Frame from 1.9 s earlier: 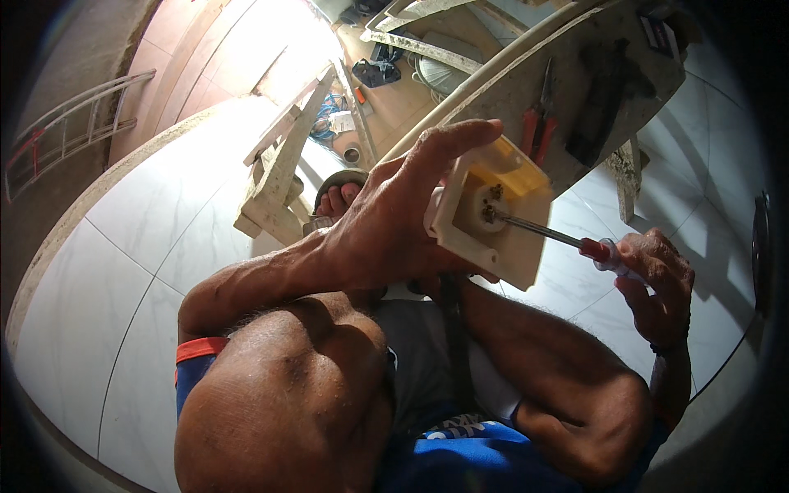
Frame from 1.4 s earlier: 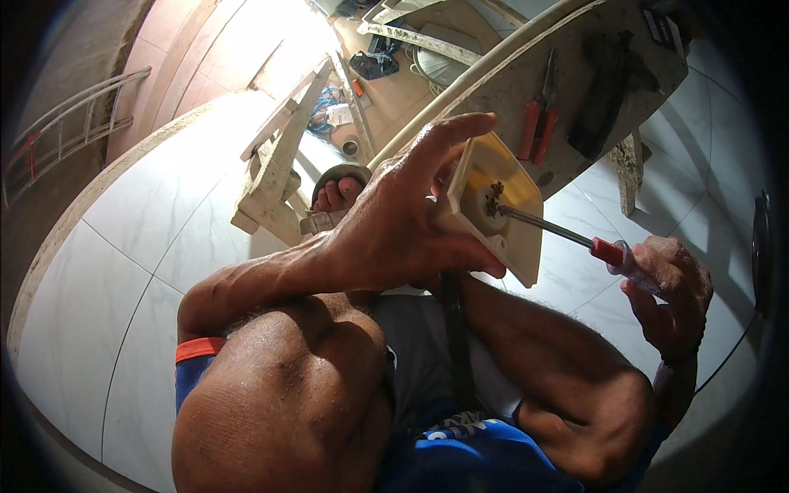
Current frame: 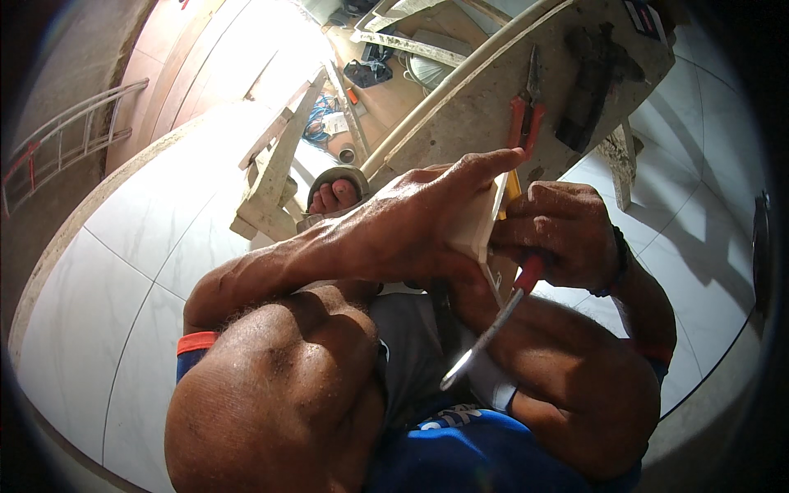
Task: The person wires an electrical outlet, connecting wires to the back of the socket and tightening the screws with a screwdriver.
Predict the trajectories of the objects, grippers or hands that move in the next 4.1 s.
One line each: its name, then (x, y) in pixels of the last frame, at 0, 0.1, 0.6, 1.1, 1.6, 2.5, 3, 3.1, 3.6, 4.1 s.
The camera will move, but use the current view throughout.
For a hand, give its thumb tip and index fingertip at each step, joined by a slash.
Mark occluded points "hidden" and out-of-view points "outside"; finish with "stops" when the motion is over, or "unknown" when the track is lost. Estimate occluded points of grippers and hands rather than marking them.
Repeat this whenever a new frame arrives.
yellowed plastic socket housing: (488, 228) (491, 231) (492, 211) (450, 153) (448, 160) (460, 170) (463, 177) (464, 178) (467, 181) (459, 181)
screwdriver with clear and red handle: (529, 276) (530, 283) (552, 257) (566, 154) (576, 208) (575, 222) (574, 221) (575, 220) (573, 219) (566, 220)
left hand: (472, 290)/(513, 156) (477, 289)/(519, 158) (463, 241)/(502, 138) (447, 207)/(422, 97) (441, 230)/(419, 148) (441, 227)/(443, 171) (439, 221)/(464, 180) (441, 223)/(464, 183) (443, 224)/(467, 192) (443, 230)/(457, 180)
right hand: (502, 272)/(501, 233) (502, 274)/(501, 238) (512, 245)/(514, 205) (576, 204)/(581, 157) (614, 249)/(613, 207) (614, 261)/(608, 214) (622, 260)/(597, 213) (622, 262)/(602, 213) (625, 253)/(599, 209) (619, 254)/(595, 219)

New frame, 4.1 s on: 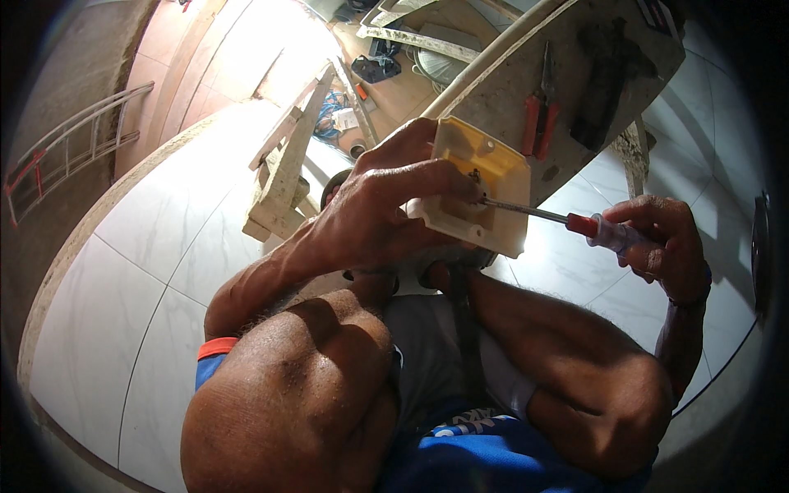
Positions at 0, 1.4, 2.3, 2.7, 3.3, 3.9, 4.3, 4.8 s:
yellowed plastic socket housing: (476, 189) (471, 187) (459, 185) (461, 175) (473, 193) (476, 191) (464, 180) (471, 183)
screwdriver with clear and red handle: (581, 224) (579, 222) (564, 222) (574, 216) (591, 212) (603, 220) (589, 211) (588, 227)
left hand: (460, 237)/(474, 188) (453, 237)/(459, 182) (443, 236)/(451, 192) (443, 220)/(454, 169) (458, 245)/(470, 188) (456, 248)/(469, 182) (454, 233)/(463, 168) (459, 238)/(469, 185)
right hand: (632, 260)/(610, 224) (622, 252)/(610, 217) (612, 251)/(588, 211) (616, 265)/(614, 198) (688, 251)/(685, 177) (669, 302)/(689, 231) (651, 270)/(664, 215) (638, 294)/(667, 265)

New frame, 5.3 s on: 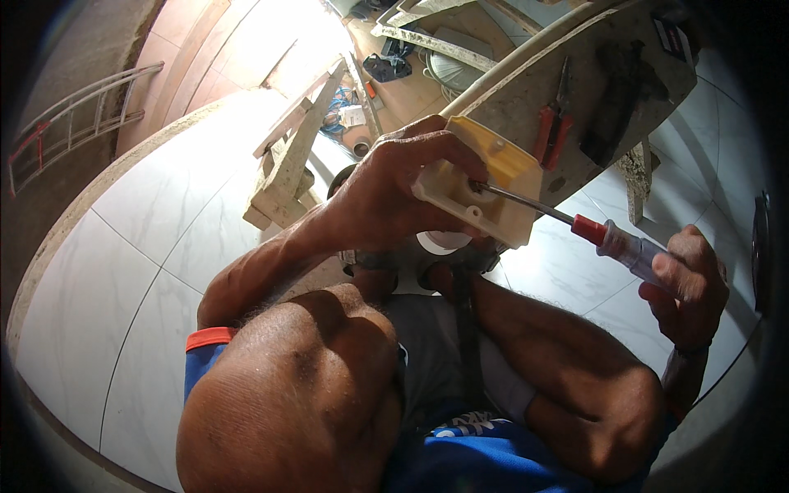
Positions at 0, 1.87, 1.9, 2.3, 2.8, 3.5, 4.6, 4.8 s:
yellowed plastic socket housing: (481, 182) (488, 178) (491, 179) (494, 178) (495, 181) (495, 189) (500, 175) (500, 174)
screwdriver with clear and red handle: (587, 229) (593, 218) (595, 218) (596, 212) (598, 217) (596, 216) (607, 212) (606, 206)
left hand: (464, 234)/(478, 177) (476, 227)/(491, 175) (475, 228)/(490, 175) (481, 224)/(493, 169) (483, 231)/(495, 180) (483, 232)/(495, 185) (489, 221)/(496, 175) (492, 215)/(495, 172)
right hand: (635, 291)/(655, 256) (643, 264)/(654, 225) (643, 261)/(653, 222) (632, 254)/(643, 208) (645, 264)/(655, 229) (665, 280)/(678, 232) (687, 275)/(702, 233) (691, 274)/(700, 233)

